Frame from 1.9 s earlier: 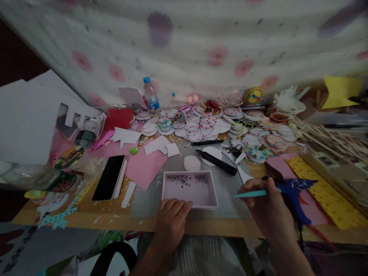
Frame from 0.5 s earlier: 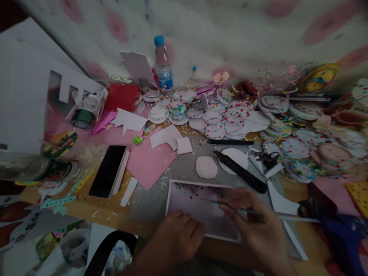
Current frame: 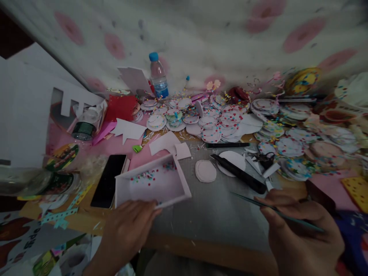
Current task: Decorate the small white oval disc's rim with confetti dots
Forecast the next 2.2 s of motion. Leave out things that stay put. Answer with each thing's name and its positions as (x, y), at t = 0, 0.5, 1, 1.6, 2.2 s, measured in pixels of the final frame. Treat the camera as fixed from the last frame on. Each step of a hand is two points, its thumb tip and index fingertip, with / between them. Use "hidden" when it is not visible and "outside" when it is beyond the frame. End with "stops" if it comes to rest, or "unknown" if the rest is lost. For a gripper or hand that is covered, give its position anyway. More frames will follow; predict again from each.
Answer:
pale pink rectangular confetti tray: (152, 184) (159, 152) stops
teal tweezers: (277, 212) (308, 233) (294, 221) (279, 227) (246, 228)
small white oval disc: (205, 171) (205, 171) (202, 179) (196, 188) (189, 189)
left hand: (157, 210)/(158, 207) (189, 175)/(188, 168) (204, 193)/(198, 188) (190, 202)/(185, 198) (194, 215)/(203, 210)
right hand: (260, 207)/(282, 215) (287, 224)/(315, 241) (281, 213)/(301, 226) (263, 221)/(284, 234) (236, 226)/(251, 238)

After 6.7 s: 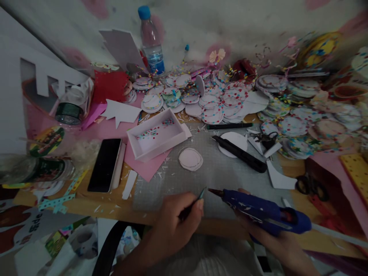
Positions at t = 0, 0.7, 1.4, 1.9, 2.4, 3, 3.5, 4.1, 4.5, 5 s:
teal tweezers: (195, 202) (198, 203) (198, 203) (184, 203) (183, 185) (185, 184) (186, 182) stops
blue hot glue gun: hidden (262, 212) (261, 212) (252, 167) (229, 157) (217, 161) (228, 167) (234, 165) (229, 165) (226, 167)
left hand: (201, 202)/(194, 222) (204, 204)/(196, 223) (203, 203)/(196, 223) (190, 190)/(191, 206) (184, 183)/(184, 181) (185, 183)/(185, 180) (187, 182)/(186, 178) (186, 182)/(186, 174) stops

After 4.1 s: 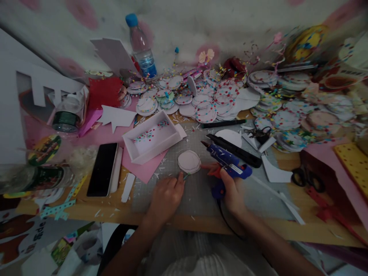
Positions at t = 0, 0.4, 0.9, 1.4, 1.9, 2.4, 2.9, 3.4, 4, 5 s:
teal tweezers: (183, 180) (184, 180) (184, 180) (182, 180) (181, 183) (183, 180) hidden hidden (130, 171) hidden
blue hot glue gun: (227, 163) (223, 163) (220, 164) (219, 163) (218, 164) (218, 164) (218, 165) (229, 165) (234, 166) (235, 163)
left hand: (183, 182)/(183, 174) (182, 182)/(183, 174) (183, 183)/(183, 174) (182, 184)/(185, 169) (183, 184)/(183, 176) (183, 184)/(185, 178) (183, 185)/(185, 178) (176, 191)/(178, 180) (138, 165)/(140, 158) (139, 147)/(145, 148)
right hand: (220, 169)/(211, 175) (215, 169)/(206, 176) (213, 170)/(205, 176) (212, 170)/(204, 174) (211, 171)/(203, 171) (213, 170)/(204, 165) (213, 171)/(205, 167) (224, 171)/(213, 175) (229, 172)/(217, 177) (231, 170)/(219, 177)

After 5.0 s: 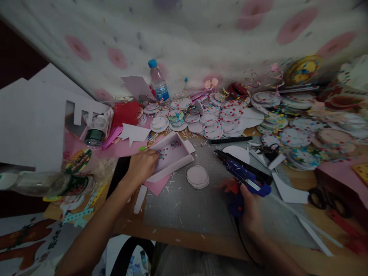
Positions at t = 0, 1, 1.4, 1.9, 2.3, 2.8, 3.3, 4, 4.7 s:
blue hot glue gun: (244, 178) (253, 184) (253, 189) (251, 188) (252, 189) (247, 189) (253, 190) (249, 191) (245, 194)
left hand: (153, 159)/(158, 161) (209, 205)/(212, 203) (208, 206)/(213, 203) (207, 207)/(211, 203) (204, 205)/(211, 202) (204, 209)/(211, 207) (204, 208)/(210, 203) (206, 210)/(212, 206) (203, 209)/(209, 206)
right hand: (240, 185)/(229, 192) (225, 203)/(231, 197) (221, 202)/(228, 199) (220, 200)/(227, 201) (221, 200)/(228, 200) (220, 201)/(228, 203) (222, 197)/(231, 200) (220, 199)/(229, 201) (217, 200)/(223, 200)

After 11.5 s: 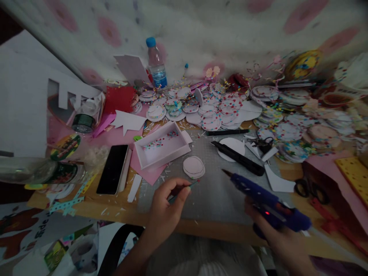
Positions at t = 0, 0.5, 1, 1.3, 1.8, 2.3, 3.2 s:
teal tweezers: (182, 191) (183, 196) (187, 213) (220, 234) (222, 218) (227, 196) (215, 188)
blue hot glue gun: hidden (355, 220) (319, 200) (319, 207) stops
left hand: (187, 187)/(190, 186) (189, 192)/(190, 192) (192, 206)/(192, 203) (225, 229)/(219, 228) (222, 217)/(226, 221) (188, 191)/(194, 178) (188, 189)/(194, 174)

